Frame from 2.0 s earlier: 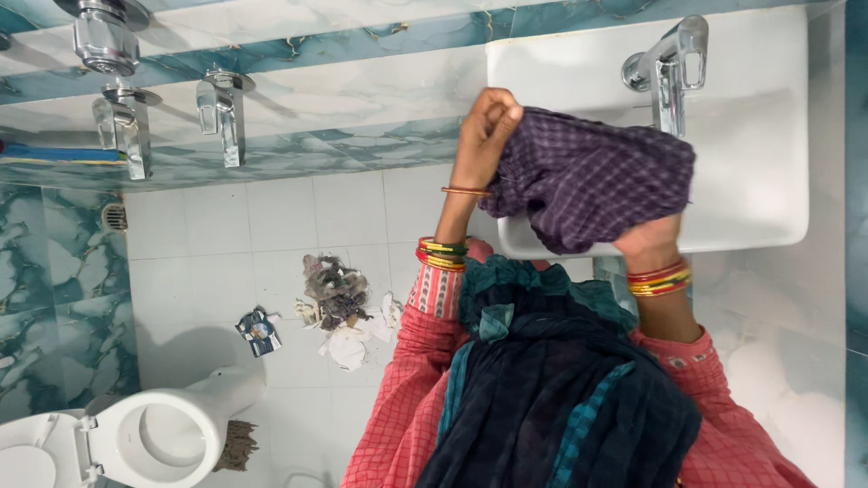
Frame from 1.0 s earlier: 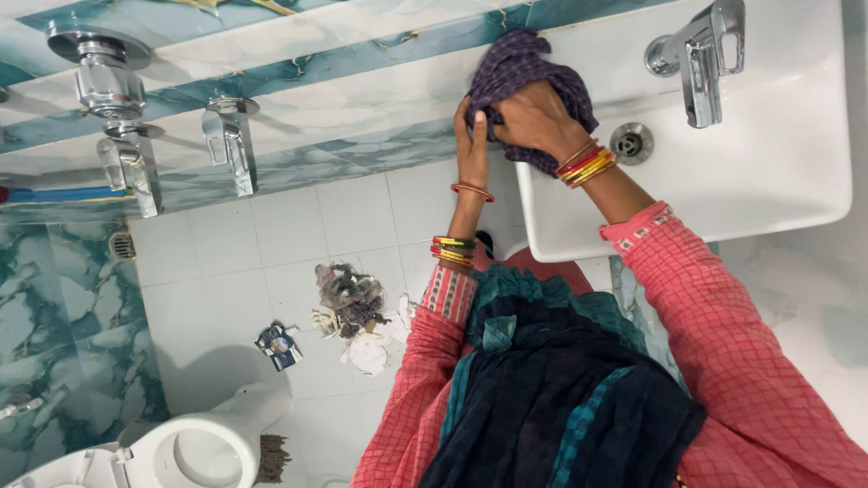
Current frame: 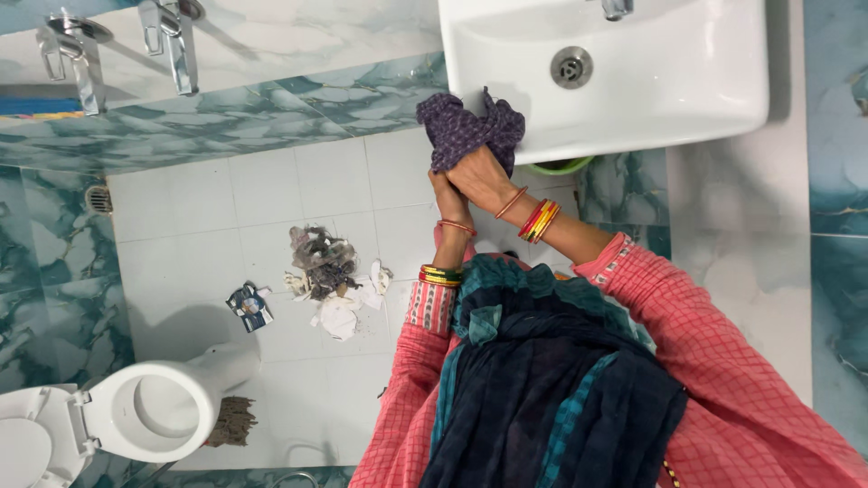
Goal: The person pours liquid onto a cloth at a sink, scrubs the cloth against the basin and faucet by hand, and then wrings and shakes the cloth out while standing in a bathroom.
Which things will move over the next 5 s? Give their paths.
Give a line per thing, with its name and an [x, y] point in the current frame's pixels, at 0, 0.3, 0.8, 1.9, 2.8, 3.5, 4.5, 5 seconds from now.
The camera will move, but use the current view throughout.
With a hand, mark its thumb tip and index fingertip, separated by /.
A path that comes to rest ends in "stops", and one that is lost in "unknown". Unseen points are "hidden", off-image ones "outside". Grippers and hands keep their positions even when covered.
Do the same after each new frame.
purple checkered cloth: [469, 130] [490, 148] [627, 165] [639, 175] [742, 23] outside [659, 97] [524, 81]
left hand: [438, 168]/[443, 157] [465, 187]/[464, 171] [584, 195]/[580, 167] [594, 170]/[611, 148] [669, 98]/[684, 80] [670, 71]/[684, 43] [571, 96]/[575, 75] [527, 75]/[531, 49]
right hand: [459, 172]/[460, 168] [490, 190]/[481, 177] [578, 183]/[587, 162] [640, 174]/[634, 152] [751, 31]/[753, 20] [607, 8]/outside [576, 156]/[590, 156] [521, 98]/[542, 98]

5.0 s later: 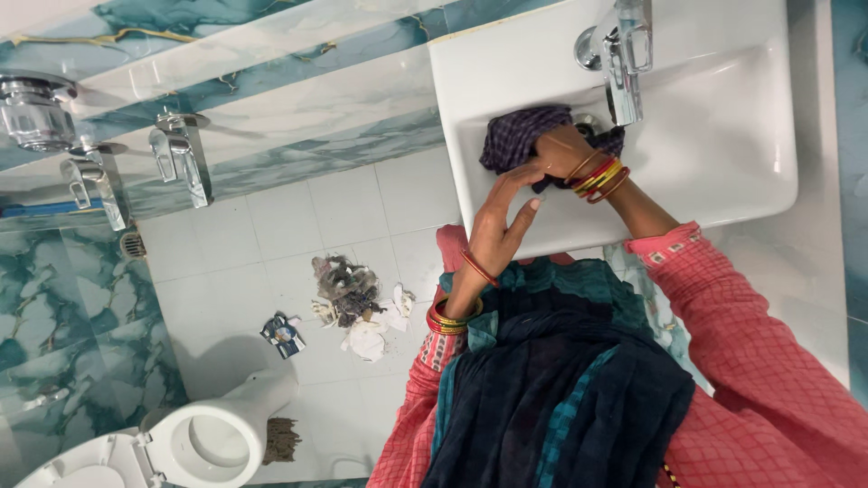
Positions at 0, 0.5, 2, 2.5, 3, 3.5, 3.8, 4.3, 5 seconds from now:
purple checkered cloth: [532, 138] [644, 136] [498, 130] [628, 119] [753, 67] [741, 115] [717, 171] [537, 213] [488, 152]
left hand: [535, 201]/[537, 175] [531, 197]/[532, 172] [501, 194]/[493, 169] [554, 197]/[555, 169] [574, 198]/[578, 171] [539, 209]/[538, 182] [523, 208]/[523, 180] [463, 201]/[459, 178] [461, 126]/[422, 100]
right hand: [530, 158]/[552, 153] [592, 133]/[599, 138] [464, 165]/[471, 158] [568, 169]/[576, 142] [702, 99]/[717, 81] [728, 149]/[747, 128] [691, 192]/[707, 182] [470, 259]/[466, 225] [432, 106]/[436, 88]

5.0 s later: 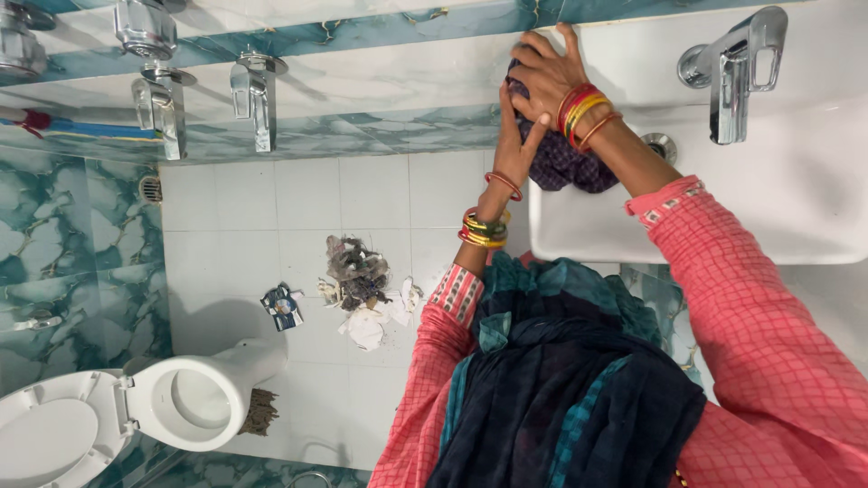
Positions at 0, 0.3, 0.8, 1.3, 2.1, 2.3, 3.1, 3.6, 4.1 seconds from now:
purple checkered cloth: [559, 152] [568, 155] [576, 199] [620, 237] [774, 207] [822, 218] [727, 326] [792, 340] [820, 233]
left hand: [545, 118]/[507, 87] [530, 171]/[515, 147] [541, 267]/[515, 243] [603, 299]/[600, 283] [745, 259]/[770, 217] [763, 267]/[814, 241] [788, 360]/[829, 352] [779, 365]/[799, 331] [743, 296]/[775, 270]
right hand: [515, 95]/[521, 78] [513, 145]/[530, 142] [513, 245]/[514, 211] [611, 270]/[617, 249] [796, 258]/[802, 227] [832, 285]/[844, 258] [753, 364]/[778, 341] [805, 358]/[801, 348] [810, 230]/[866, 203]

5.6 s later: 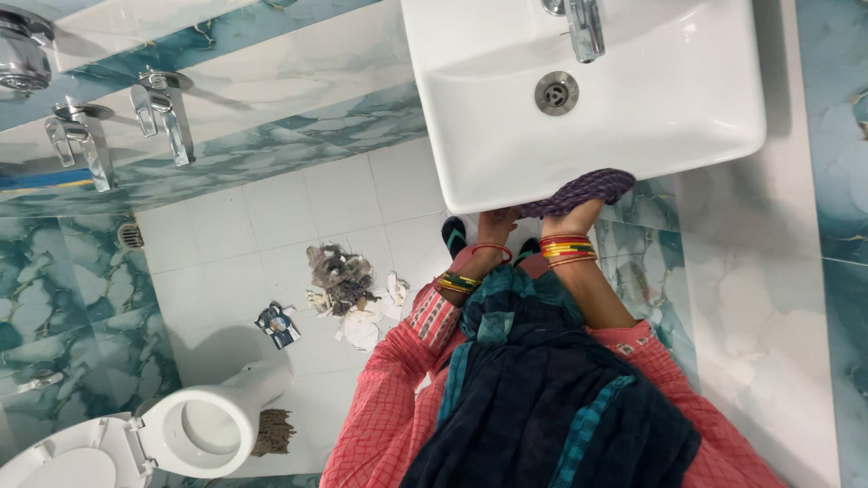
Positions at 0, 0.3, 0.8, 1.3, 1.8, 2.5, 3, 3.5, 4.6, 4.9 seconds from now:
purple checkered cloth: [576, 194] [515, 207] [444, 186] [450, 152] [433, 89] [489, 21] [506, 24] outside outside outside
left hand: [518, 206]/[512, 200] [475, 206]/[495, 204] [427, 173]/[434, 155] [438, 118]/[427, 99] [433, 44]/[408, 18] [560, 32]/outside [521, 46]/outside outside outside [537, 7]/outside
right hand: [606, 184]/[581, 162] [535, 196]/[508, 187] [478, 207]/[465, 206] [453, 178]/[427, 173] [470, 130]/[453, 119] [568, 126]/[558, 112] [495, 109]/[519, 82] outside outside outside

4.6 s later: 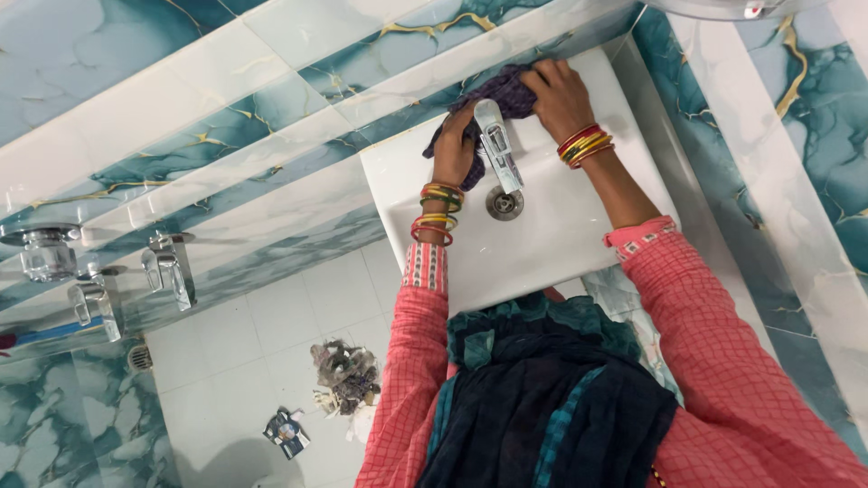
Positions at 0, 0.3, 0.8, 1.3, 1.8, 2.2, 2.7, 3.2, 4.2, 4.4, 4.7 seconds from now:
purple checkered cloth: [488, 103] [545, 90] [580, 141] [576, 205] [452, 245] [505, 195] [564, 225] [474, 274] [508, 416] outside outside
left hand: [467, 135]/[477, 99] [469, 150]/[470, 115] [585, 222]/[593, 200] [570, 232]/[575, 203] [448, 279]/[446, 257] [527, 220]/[520, 186] [557, 252]/[553, 237] [453, 298]/[459, 282] [504, 425]/[506, 410] outside outside
right hand: [541, 95]/[526, 77] [615, 92]/[603, 73] [652, 158]/[640, 152] [614, 226]/[606, 215] [469, 282]/[459, 257] [549, 196]/[534, 186] [579, 244]/[588, 235] [467, 292]/[486, 270] [515, 441]/[530, 441] outside outside

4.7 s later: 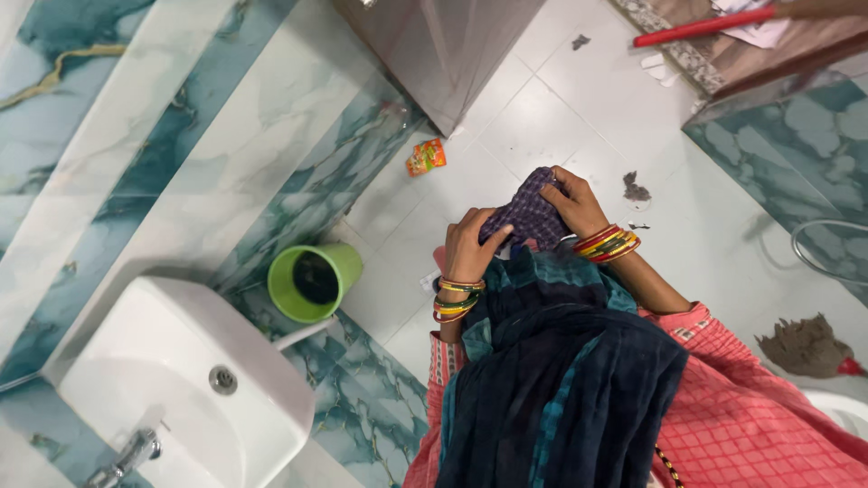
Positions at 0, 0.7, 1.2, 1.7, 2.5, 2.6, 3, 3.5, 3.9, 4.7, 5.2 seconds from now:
purple checkered cloth: [529, 214] [698, 111] outside outside outside outside outside outside outside outside outside
left hand: [512, 230]/[497, 215] [697, 72]/[683, 67] outside outside outside outside outside outside outside outside outside
right hand: [542, 192]/[537, 191] [715, 108]/[701, 104] outside outside outside outside outside outside outside outside outside

